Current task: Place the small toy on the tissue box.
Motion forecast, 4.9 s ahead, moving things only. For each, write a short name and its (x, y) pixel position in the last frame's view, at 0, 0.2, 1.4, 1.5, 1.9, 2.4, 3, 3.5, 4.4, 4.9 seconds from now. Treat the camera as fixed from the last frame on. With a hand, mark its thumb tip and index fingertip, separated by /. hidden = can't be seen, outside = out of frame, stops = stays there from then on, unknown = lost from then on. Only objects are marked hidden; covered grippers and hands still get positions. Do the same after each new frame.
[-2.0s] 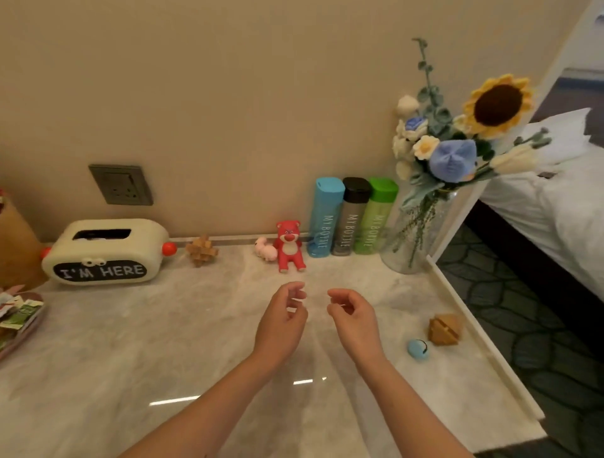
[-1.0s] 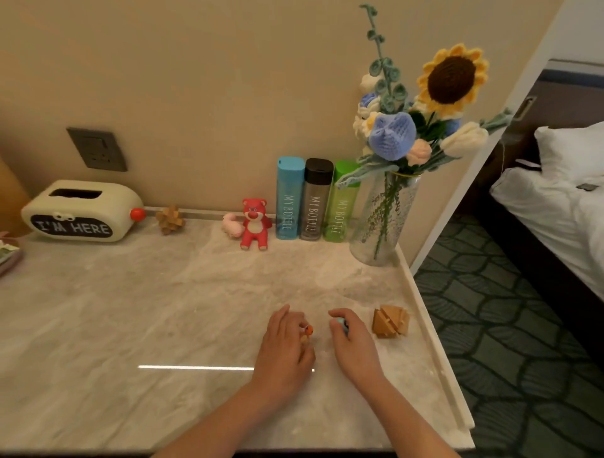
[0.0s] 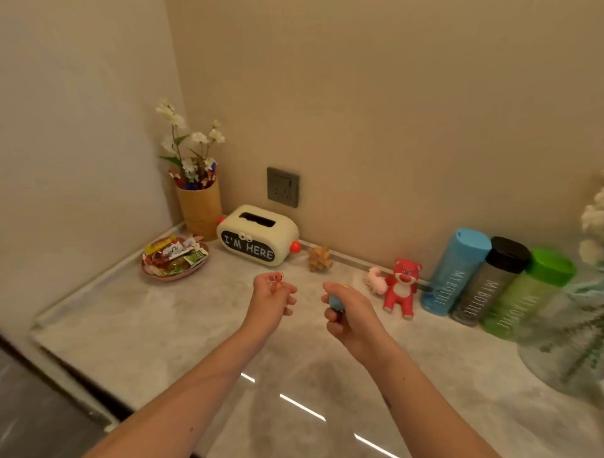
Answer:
small blue toy figure: (336, 302) (294, 267) (247, 196) (245, 193) (242, 197) (240, 199) (246, 202) stops
small orange figurine: (277, 280) (252, 258) (228, 191) (229, 189) (224, 193) (226, 199) (231, 201) (225, 201) (284, 206) (276, 206)
left hand: (285, 284)/(280, 275) (256, 257)/(257, 253) (230, 191)/(233, 187) (231, 190)/(232, 186) (229, 190)/(230, 192) (230, 197)/(232, 198) (235, 200)/(236, 201) (230, 201)/(230, 198) (261, 211)/(268, 195) (260, 218)/(269, 204)
right hand: (322, 289)/(322, 290) (289, 280)/(285, 258) (242, 205)/(252, 191) (240, 201)/(251, 190) (237, 203)/(245, 196) (234, 205)/(246, 198) (242, 207)/(249, 199) (251, 209)/(255, 195) (275, 212)/(283, 207) (269, 212)/(276, 210)

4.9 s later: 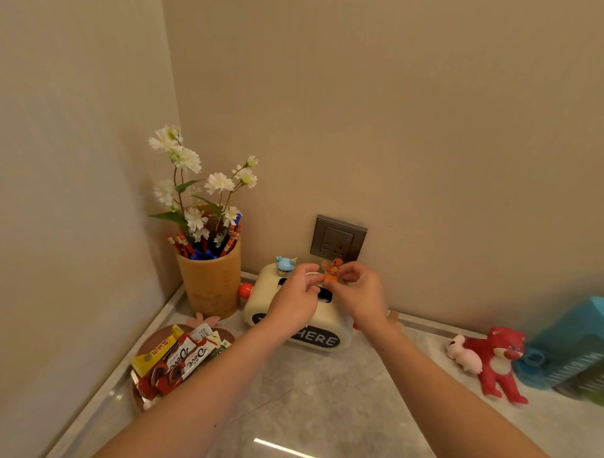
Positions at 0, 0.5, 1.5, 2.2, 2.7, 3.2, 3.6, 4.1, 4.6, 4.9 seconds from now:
faceted wooden puzzle block: hidden hidden outside outside outside (541, 422) (452, 364) (444, 343) (443, 332) (432, 341)
left hand: (309, 289)/(319, 266) (309, 287)/(313, 266) (508, 407)/(499, 365) outside outside (559, 425)/(547, 400) (479, 377)/(452, 349) (462, 363)/(438, 321) (452, 350)/(444, 310) (437, 355)/(439, 320)
right hand: (322, 280)/(334, 277) (321, 283)/(334, 265) (561, 427)/(560, 415) outside outside (545, 397)/(521, 401) (478, 354)/(466, 347) (466, 361)/(463, 343) (461, 348)/(459, 348) (465, 363)/(455, 345)

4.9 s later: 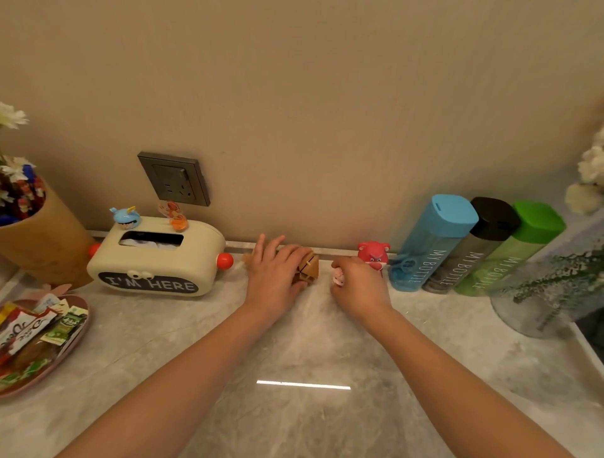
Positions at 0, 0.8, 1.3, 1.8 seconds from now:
small pale pink animal toy: (338, 275) (328, 265) stops
right hand: (337, 281)/(331, 267) (330, 272)/(325, 245) (338, 268)/(329, 263) (345, 269)/(333, 262)

